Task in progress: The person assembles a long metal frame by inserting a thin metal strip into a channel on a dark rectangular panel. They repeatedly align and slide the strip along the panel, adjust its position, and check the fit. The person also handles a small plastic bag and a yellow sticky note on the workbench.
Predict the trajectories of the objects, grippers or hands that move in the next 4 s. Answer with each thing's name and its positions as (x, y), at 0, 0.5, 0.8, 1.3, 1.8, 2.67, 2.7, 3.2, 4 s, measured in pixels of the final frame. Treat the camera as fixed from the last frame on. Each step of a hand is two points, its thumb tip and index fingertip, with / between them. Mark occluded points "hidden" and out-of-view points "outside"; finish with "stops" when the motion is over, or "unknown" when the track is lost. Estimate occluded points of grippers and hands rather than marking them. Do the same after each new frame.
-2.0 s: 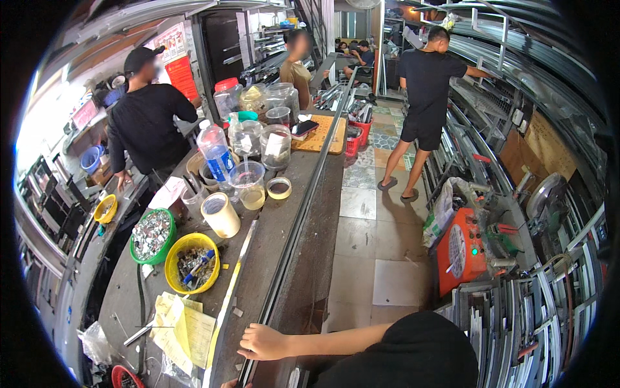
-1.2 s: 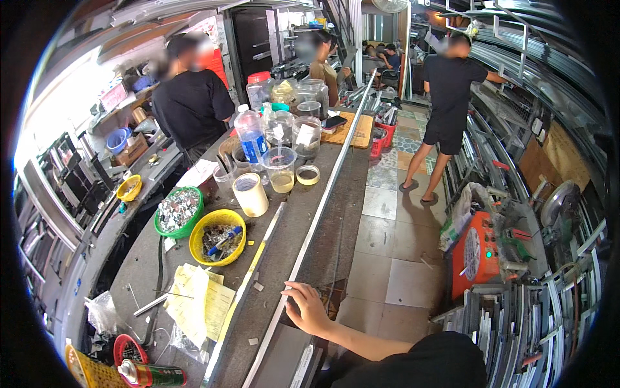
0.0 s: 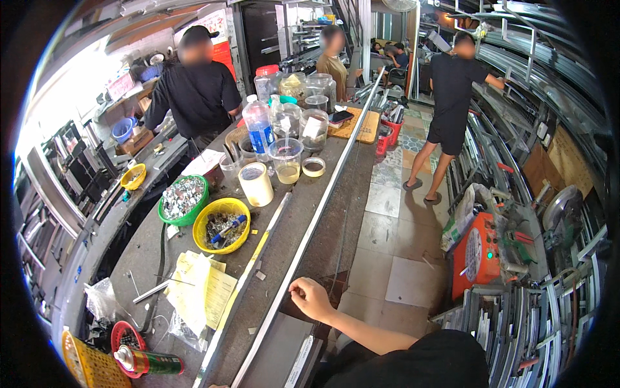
left hand: (228, 387)/outside (228, 386)/outside (227, 386)/(228, 387) (228, 386)/(228, 387) (227, 387)/(226, 387) outside/(218, 384) (226, 384)/(221, 380) (366, 277)/(360, 266) (410, 190)/(400, 192)
right hand: (292, 292)/(293, 291) (292, 293)/(291, 292) (291, 293)/(291, 293) (291, 293)/(291, 293) (291, 295)/(291, 293) (290, 295)/(290, 294) (290, 295)/(289, 294) (394, 255)/(392, 254) (429, 210)/(435, 215)

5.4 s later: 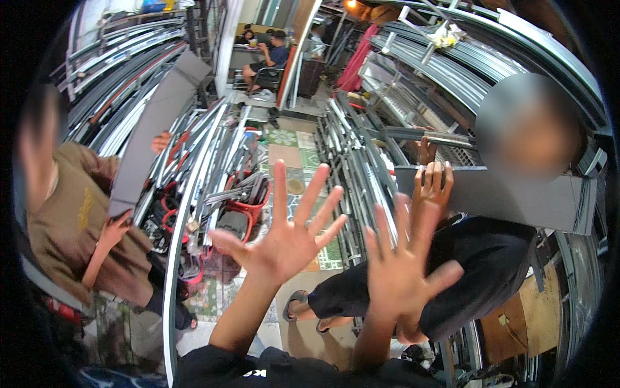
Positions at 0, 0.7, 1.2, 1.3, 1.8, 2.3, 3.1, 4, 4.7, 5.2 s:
left hand: (205, 228)/(278, 163) (194, 290)/(238, 337) (330, 229)/(338, 211) (333, 236)/(334, 219) (275, 356)/(267, 349) outside outside outside unknown
right hand: (455, 264)/(417, 206) (373, 364)/(328, 365) (337, 240)/(352, 222) (340, 235)/(345, 224) (293, 355)/(295, 356) (335, 355)/(337, 357) outside unknown

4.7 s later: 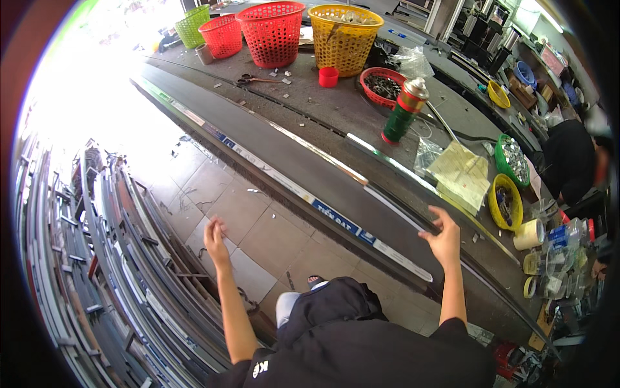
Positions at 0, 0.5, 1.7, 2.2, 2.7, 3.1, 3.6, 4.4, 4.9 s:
long thin metal channel strip: (472, 271) (380, 204) (184, 79) (157, 67) (148, 64) (140, 62) (134, 61) (133, 59) (133, 56)
left hand: (217, 225)/(216, 217) (218, 119)/(207, 108) (153, 80)/(151, 77) (147, 83)/(153, 80) (125, 59)/(129, 60) stops
right hand: (419, 232)/(429, 219) (322, 169)/(329, 156) (179, 81)/(181, 74) (156, 69)/(158, 64) (145, 66)/(146, 61) (137, 62)/(138, 58) (131, 60)/(132, 57) stops

